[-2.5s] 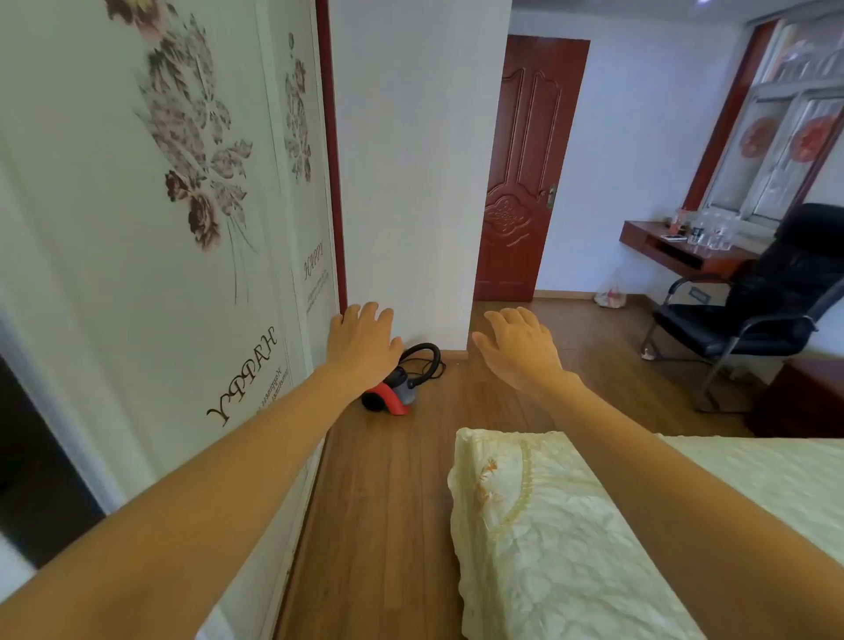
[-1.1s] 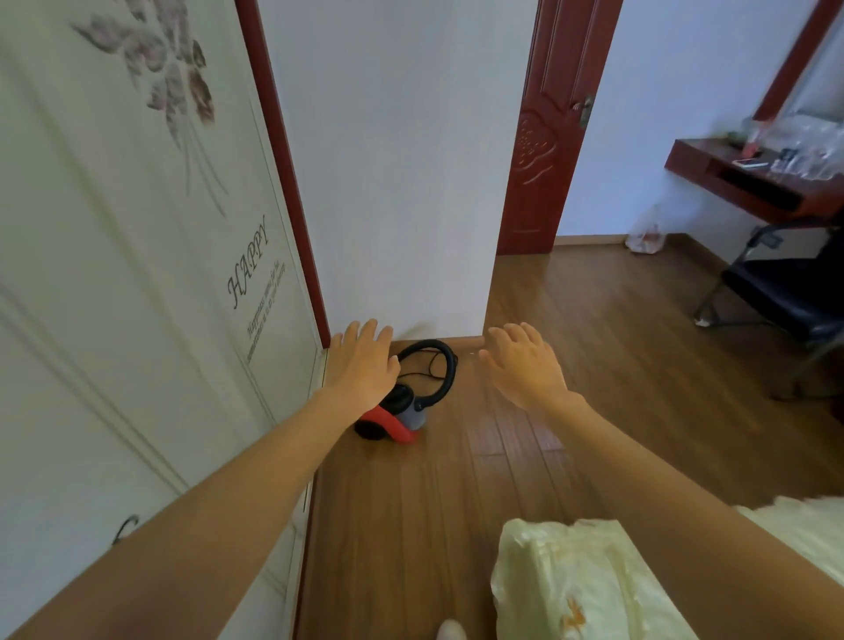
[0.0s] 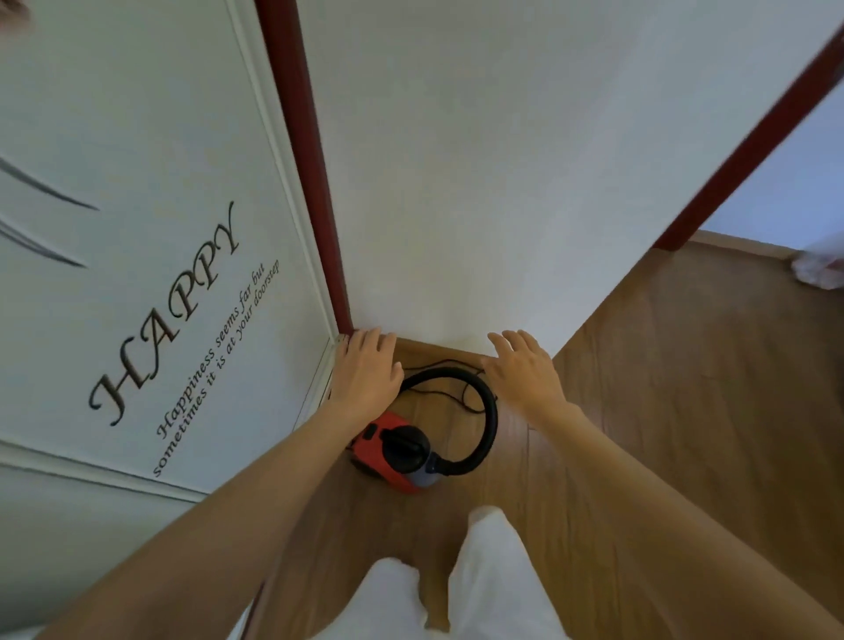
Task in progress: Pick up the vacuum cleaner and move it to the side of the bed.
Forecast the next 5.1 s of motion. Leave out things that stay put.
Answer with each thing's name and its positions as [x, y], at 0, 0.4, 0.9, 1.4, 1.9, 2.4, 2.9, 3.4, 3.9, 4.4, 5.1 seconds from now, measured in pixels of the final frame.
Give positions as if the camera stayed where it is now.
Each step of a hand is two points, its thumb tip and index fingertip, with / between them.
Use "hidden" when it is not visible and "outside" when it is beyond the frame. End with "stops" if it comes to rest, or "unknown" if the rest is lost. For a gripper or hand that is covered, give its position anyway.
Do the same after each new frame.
red and black vacuum cleaner: [394, 453] [394, 453] [394, 453] [394, 453] [394, 453] [394, 453] [394, 453] [390, 452] [399, 464] [431, 532] outside
black ribbed vacuum hose: [489, 406] [489, 406] [489, 406] [489, 406] [489, 406] [375, 393] [383, 386] [406, 386] [399, 385] [403, 412] outside
left hand: [393, 363]/[388, 337] [401, 357]/[383, 341] [415, 420]/[395, 414] [407, 431]/[386, 434] [401, 431]/[379, 430] [399, 433]/[380, 433] [400, 434]/[381, 432] [393, 434]/[384, 442] [408, 440]/[400, 446] [455, 497]/[442, 512] outside
right hand: [486, 355]/[493, 330] [469, 302]/[462, 282] [448, 362]/[437, 349] [440, 393]/[430, 382] [399, 394]/[383, 376] [382, 398]/[372, 385] [388, 391]/[386, 383] [411, 389]/[407, 379] [406, 389]/[400, 379] [433, 418]/[417, 402] outside

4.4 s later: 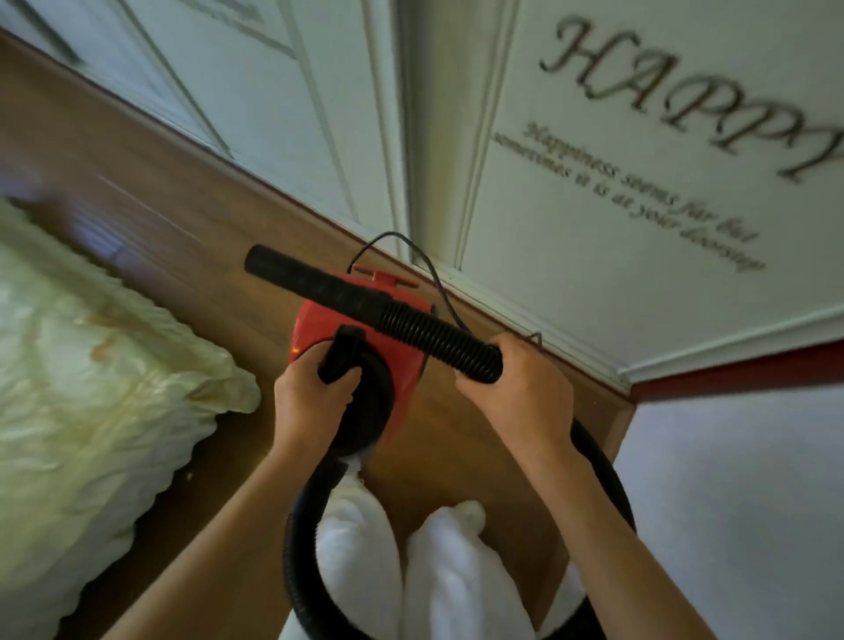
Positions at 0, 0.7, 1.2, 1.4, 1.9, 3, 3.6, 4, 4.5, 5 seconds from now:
red and black vacuum cleaner: [356, 366] [29, 344] outside outside outside outside outside outside outside outside
black ribbed vacuum hose: [481, 363] hidden outside outside outside outside outside outside outside outside
left hand: [354, 365]/[348, 347] outside outside outside outside outside outside outside outside outside
right hand: [450, 371]/[480, 361] [132, 231]/[142, 208] [6, 94]/[4, 67] outside outside outside outside outside outside outside

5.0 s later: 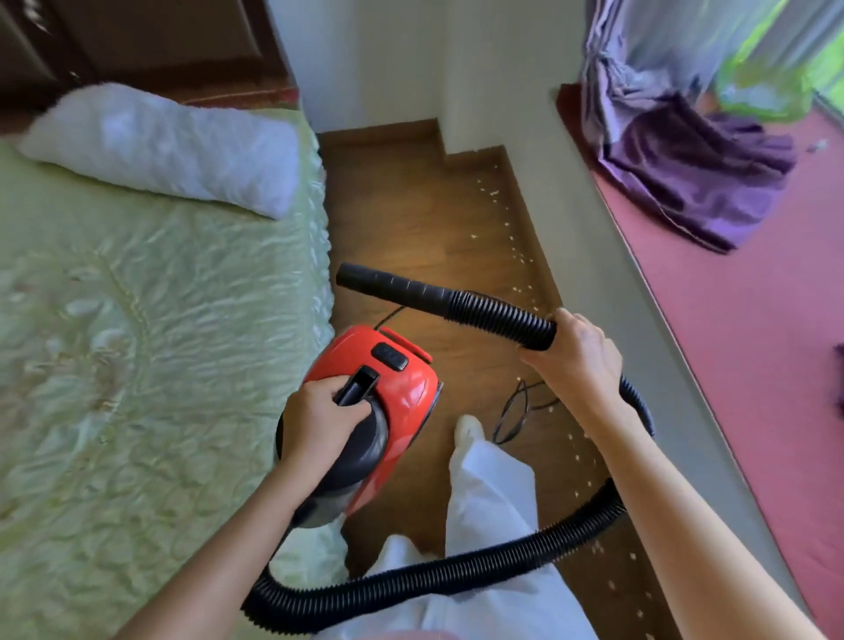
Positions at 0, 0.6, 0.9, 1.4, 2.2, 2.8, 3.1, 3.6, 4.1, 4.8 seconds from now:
red and black vacuum cleaner: [360, 416] [382, 215] [361, 150] [340, 85] [357, 116] [372, 167] [375, 173] stops
black ribbed vacuum hose: [537, 333] [483, 141] [448, 81] [413, 27] [406, 84] [418, 138] [417, 148] [422, 151] [427, 162] [426, 202]
black power plug with cord: hidden hidden hidden hidden hidden hidden hidden hidden [411, 149] [416, 187]
left hand: [364, 403]/[356, 403] [383, 196]/[375, 199] [363, 129]/[357, 131] [342, 66]/[332, 69] [359, 108]/[358, 110] [373, 162]/[373, 162] [376, 169]/[376, 167] [376, 170]/[372, 170] stops
right hand: [523, 340]/[547, 330] [472, 150]/[487, 141] [439, 88]/[452, 80] [407, 30]/[419, 26] [399, 82]/[405, 79] [410, 135]/[416, 134] [411, 144]/[416, 143] [414, 147]/[421, 146] [417, 159]/[428, 159] [418, 199]/[430, 199]

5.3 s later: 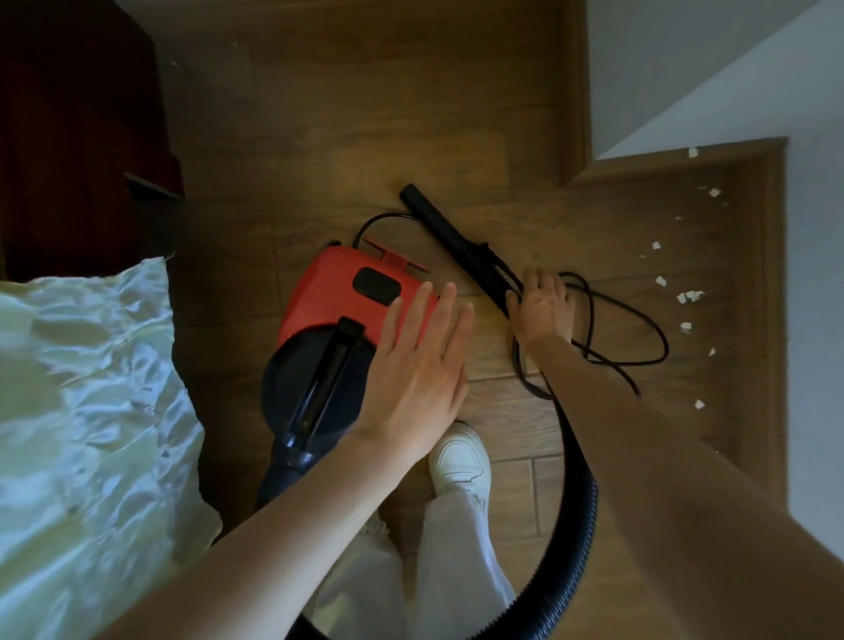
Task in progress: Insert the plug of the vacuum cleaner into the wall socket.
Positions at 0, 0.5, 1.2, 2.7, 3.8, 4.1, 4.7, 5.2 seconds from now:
black power plug with cord: [483, 249] [498, 235] hidden hidden hidden hidden hidden hidden
left hand: [455, 364]/[456, 304] [461, 339]/[456, 292] [487, 407]/[447, 269] unknown
right hand: [513, 290]/[531, 271] [527, 266]/[529, 272] outside unknown

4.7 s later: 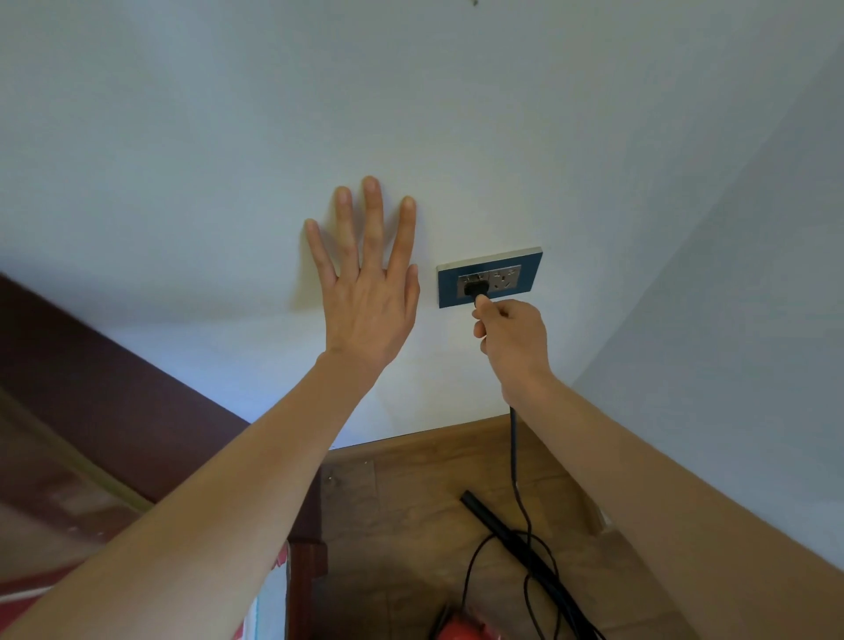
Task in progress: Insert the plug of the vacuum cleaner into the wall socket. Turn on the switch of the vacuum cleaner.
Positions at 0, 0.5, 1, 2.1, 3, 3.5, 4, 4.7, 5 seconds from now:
black ribbed vacuum hose: [567, 607] [567, 607] [567, 607] [567, 607] [567, 607] [567, 607] [567, 607] [567, 607] outside
left hand: [409, 256]/[396, 195] [410, 252]/[396, 192] [409, 254]/[397, 193] [412, 250]/[394, 195] [417, 252]/[396, 192] [389, 526]/[377, 480] outside outside outside
right hand: [483, 294]/[471, 312] [480, 296]/[469, 311] [479, 295]/[468, 309] [475, 281]/[459, 289] [479, 276]/[465, 294] [541, 505]/[543, 477] outside outside outside

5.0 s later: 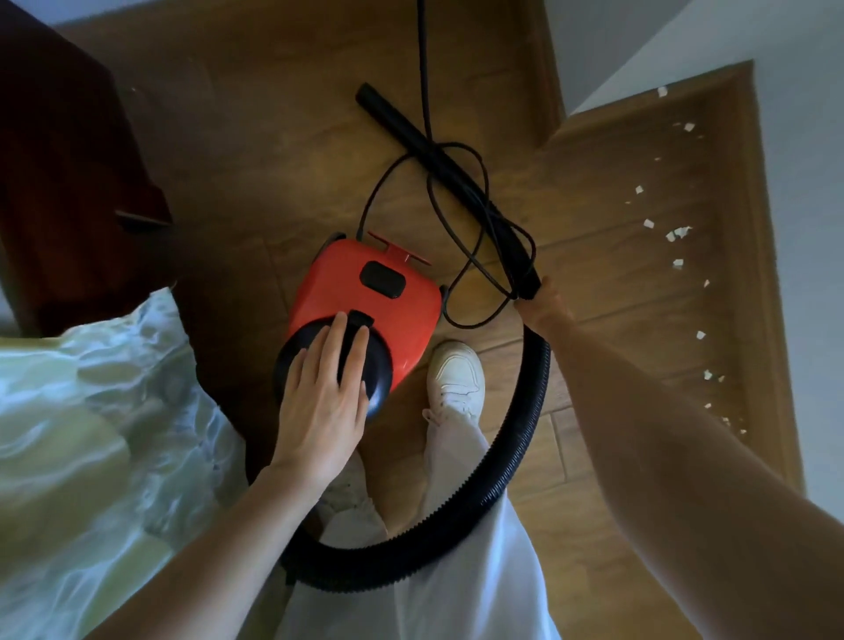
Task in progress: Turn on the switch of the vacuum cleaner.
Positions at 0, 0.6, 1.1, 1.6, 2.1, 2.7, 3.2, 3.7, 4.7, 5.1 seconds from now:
red and black vacuum cleaner: [359, 323] [359, 323] [358, 334] [373, 379] [516, 511] outside outside outside outside outside
black ribbed vacuum hose: [535, 343] [586, 358] [651, 440] outside outside outside outside outside outside outside
left hand: [353, 388]/[352, 333] [359, 408]/[352, 338] [358, 375]/[346, 307] [365, 427]/[390, 361] [515, 621]/[559, 559] outside outside outside outside outside
right hand: [516, 301]/[534, 290] [594, 317]/[616, 292] [736, 448]/[708, 466] outside outside outside outside outside outside outside

